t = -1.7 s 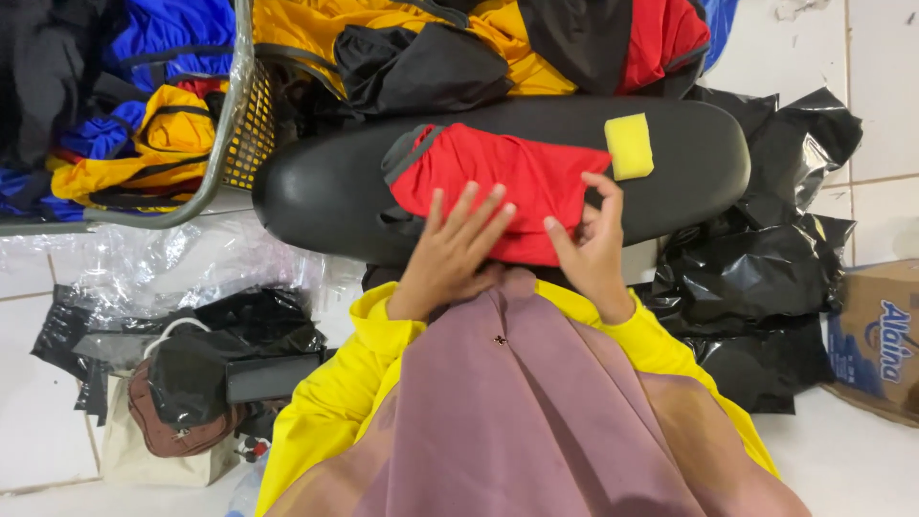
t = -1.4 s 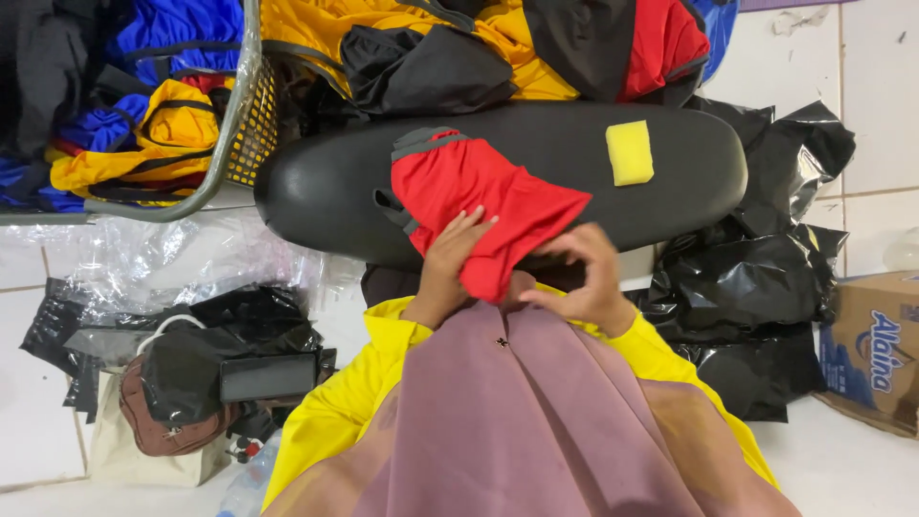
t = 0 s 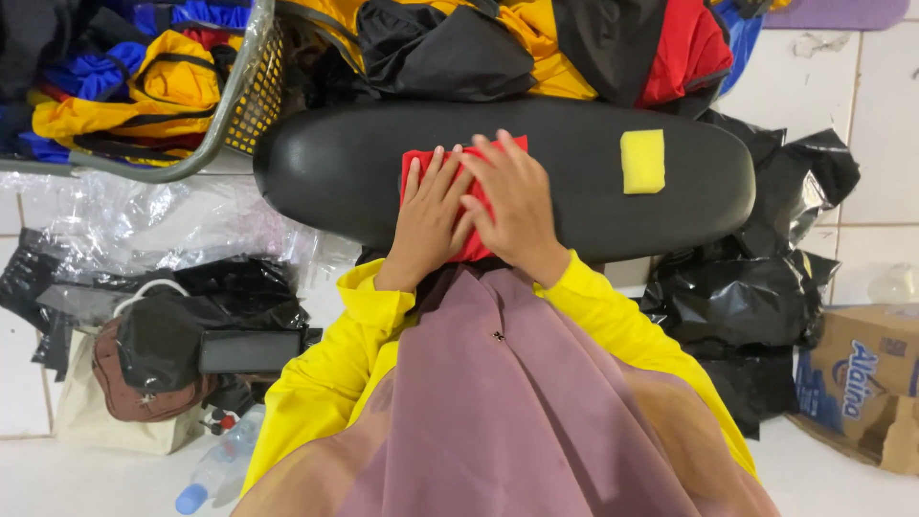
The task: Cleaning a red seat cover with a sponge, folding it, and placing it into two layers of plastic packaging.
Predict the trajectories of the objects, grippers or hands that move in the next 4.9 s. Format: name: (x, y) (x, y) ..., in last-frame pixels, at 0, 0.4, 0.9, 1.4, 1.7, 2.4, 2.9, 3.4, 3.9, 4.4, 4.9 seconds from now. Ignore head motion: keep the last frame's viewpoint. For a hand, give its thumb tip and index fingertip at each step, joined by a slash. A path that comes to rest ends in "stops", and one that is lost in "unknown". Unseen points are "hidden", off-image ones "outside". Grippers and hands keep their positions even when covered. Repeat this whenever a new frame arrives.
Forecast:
red seat cover: (464, 194) (457, 208) (493, 220) (481, 211) (485, 210) (484, 210) (481, 210) (474, 206) stops
gray laundry basket of covers: (132, 83) (132, 83) (132, 83) (132, 83) (132, 83) (132, 83) (71, 57) (129, 61) stops
left hand: (474, 207)/(473, 163) (439, 183)/(419, 151) (476, 175)/(480, 157) (276, 258)/(247, 253) (315, 280)/(299, 265) (275, 265)/(267, 260) (256, 181)/(172, 157) (294, 192)/(232, 158) (283, 256)/(288, 246) (253, 219)/(257, 210) (240, 244)/(232, 227)
right hand: (466, 194)/(465, 155) (441, 186)/(433, 149) (476, 192)/(472, 160) (476, 185)/(487, 167) (482, 187)/(491, 170) (481, 187)/(490, 169) (480, 188)/(488, 169) (472, 184)/(482, 166) stops

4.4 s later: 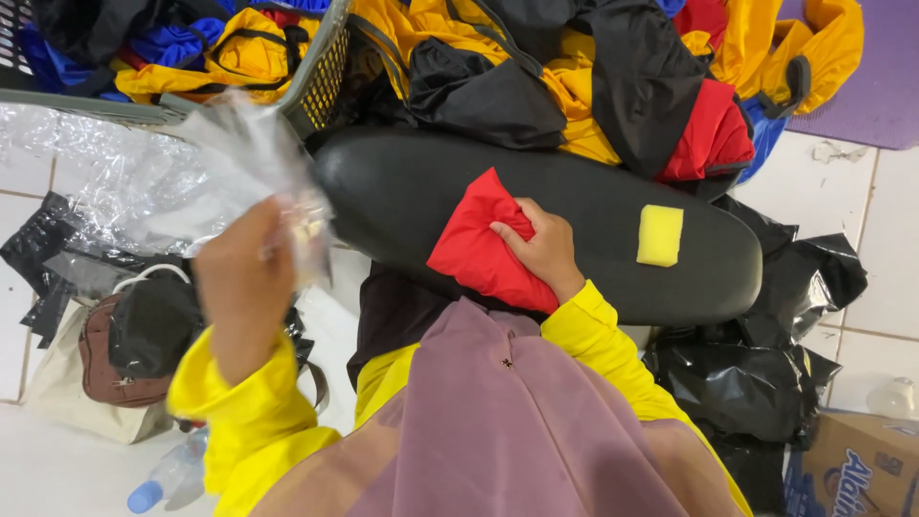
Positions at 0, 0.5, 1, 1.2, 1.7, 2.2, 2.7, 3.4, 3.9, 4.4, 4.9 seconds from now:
red seat cover: (490, 243) (492, 242) (492, 243) (491, 241) (492, 240) (490, 239) (512, 276) (557, 269) (620, 255) (607, 250) (602, 251)
clear plastic bag: (258, 180) (248, 193) (275, 220) (267, 221) (271, 216) (316, 185) (382, 209) (417, 210) (439, 209) stops
left hand: (279, 221)/(285, 214) (258, 242)/(254, 224) (338, 262)/(323, 243) (342, 248)/(301, 241) (314, 239)/(295, 241) (371, 182)/(367, 192) (475, 230)/(470, 227) (494, 193)/(516, 164) (530, 216)/(544, 177) (526, 216)/(542, 192) (525, 210)/(533, 183)
right hand: (493, 225)/(505, 208) (494, 225)/(506, 206) (496, 225)/(506, 207) (495, 225)/(506, 205) (495, 223)/(507, 205) (492, 226)/(506, 197) (512, 279)/(523, 256) (558, 263)/(571, 236) (617, 252)/(646, 223) (605, 247)/(634, 223) (599, 247)/(629, 223)

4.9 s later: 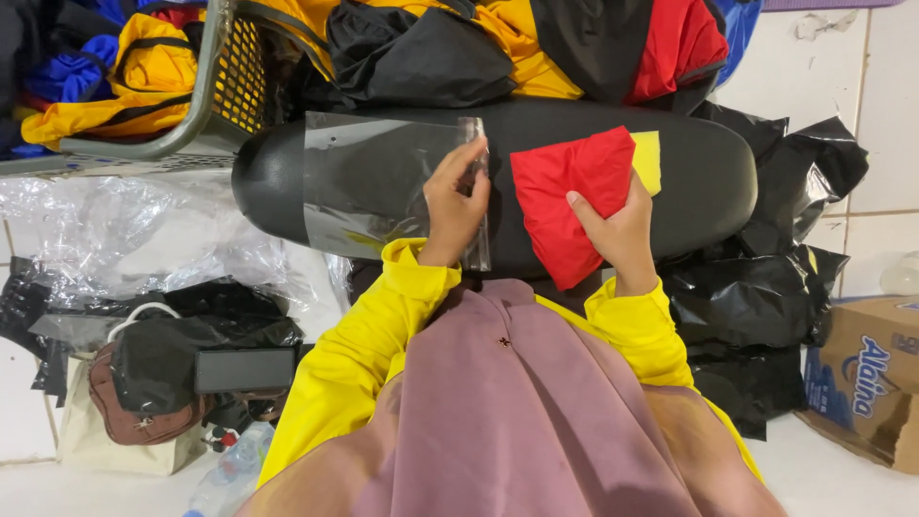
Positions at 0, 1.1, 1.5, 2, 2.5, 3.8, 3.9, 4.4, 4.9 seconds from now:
red seat cover: (572, 197) (541, 206) (594, 185) (560, 196) (565, 203) (532, 227) (537, 218) (526, 189) (480, 165)
clear plastic bag: (395, 188) (402, 185) (414, 188) (408, 186) (400, 190) (428, 137) (433, 113) (447, 121) (432, 115)
left hand: (483, 168)/(483, 138) (497, 186)/(475, 119) (501, 187)/(497, 146) (492, 175)/(489, 143) (511, 188)/(517, 162) (568, 127)/(566, 129) (565, 115)/(571, 95) (526, 249)/(530, 194) (530, 255)/(537, 196)
right hand: (567, 193)/(595, 159) (542, 208)/(571, 174) (592, 175)/(621, 160) (556, 186)/(587, 157) (555, 197)/(584, 158) (538, 191)/(539, 173) (553, 191)/(562, 169) (532, 291)/(540, 219) (511, 240)/(492, 192)

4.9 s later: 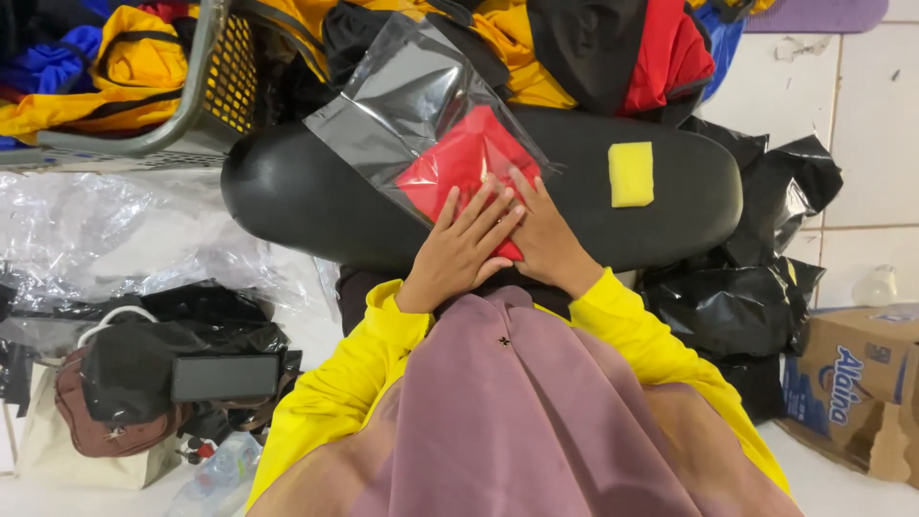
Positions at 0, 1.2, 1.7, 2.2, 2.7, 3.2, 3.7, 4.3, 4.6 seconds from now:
red seat cover: (471, 177) (467, 204) (435, 167) (429, 151) (433, 166) (440, 135) (477, 159) (473, 198) (477, 205)
clear plastic bag: (424, 126) (443, 164) (449, 179) (440, 171) (446, 193) (456, 163) (481, 196) (473, 229) (477, 215)
left hand: (519, 267)/(526, 209) (486, 307)/(489, 302) (480, 320)/(491, 312) (475, 322)/(489, 311) (448, 293)/(460, 280) (414, 182)/(432, 169) (412, 250)/(443, 238) (425, 288)/(439, 280) (418, 279)/(434, 266)
right hand: (500, 251)/(482, 204) (490, 285)/(476, 261) (466, 236)/(432, 215) (467, 205)/(432, 186) (573, 266)/(555, 259) (532, 151)/(527, 145) (549, 233)/(557, 237) (543, 283)/(534, 274) (571, 259)/(546, 267)

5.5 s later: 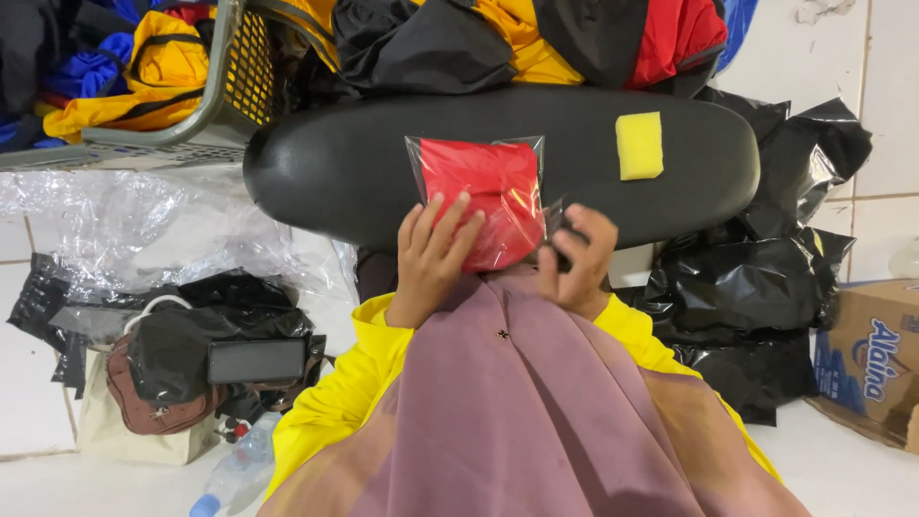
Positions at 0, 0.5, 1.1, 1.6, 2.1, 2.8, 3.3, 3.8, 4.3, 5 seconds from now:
red seat cover: (481, 198) (471, 195) (468, 193) (469, 191) (466, 191) (465, 190) (469, 195) (493, 205) (498, 194) (499, 193)
clear plastic bag: (481, 201) (471, 195) (468, 193) (469, 191) (466, 191) (465, 190) (471, 196) (495, 202) (498, 194) (499, 193)
left hand: (474, 235)/(481, 215) (490, 225)/(500, 191) (496, 223)/(490, 170) (493, 213)/(485, 163) (491, 207)/(481, 158) (491, 205)/(473, 155) (325, 228)/(313, 200) (265, 337)/(236, 323) (244, 343)/(247, 337) (225, 310)/(212, 317)
right hand: (541, 253)/(550, 236) (478, 230)/(465, 190) (475, 225)/(461, 188) (478, 219)/(461, 182) (476, 213)/(459, 179) (475, 213)/(459, 178) (450, 252)/(432, 212) (541, 189)/(527, 164) (478, 226)/(480, 179) (478, 224)/(478, 178)

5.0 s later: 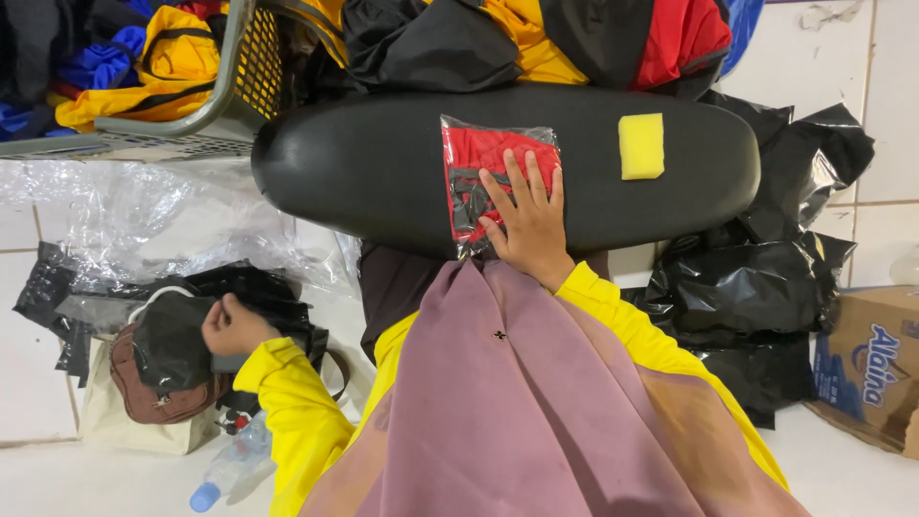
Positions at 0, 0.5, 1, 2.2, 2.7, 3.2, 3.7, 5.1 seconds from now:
red seat cover: (500, 185) (495, 182) (543, 172) (494, 198) (582, 208) (531, 231) (502, 240) (503, 230)
clear plastic bag: (500, 185) (495, 182) (544, 167) (494, 197) (582, 208) (531, 228) (502, 238) (504, 230)
black plastic mailer bag: (175, 342) (117, 298) (292, 188) (321, 132) (357, 141) (377, 131) (358, 155) (360, 171)
left hand: (226, 299)/(214, 305) (92, 277)/(66, 285) (239, 130)/(213, 94) (355, 177)/(351, 174) (420, 201)/(428, 184) (440, 220)/(457, 177) (435, 240)/(459, 194) (445, 242)/(468, 195)
right hand: (478, 216)/(479, 170) (476, 214)/(477, 169) (470, 226)/(486, 176) (512, 203)/(523, 167) (605, 202)/(596, 173) (544, 219)/(540, 178) (516, 189)/(502, 171) (497, 236)/(501, 208)

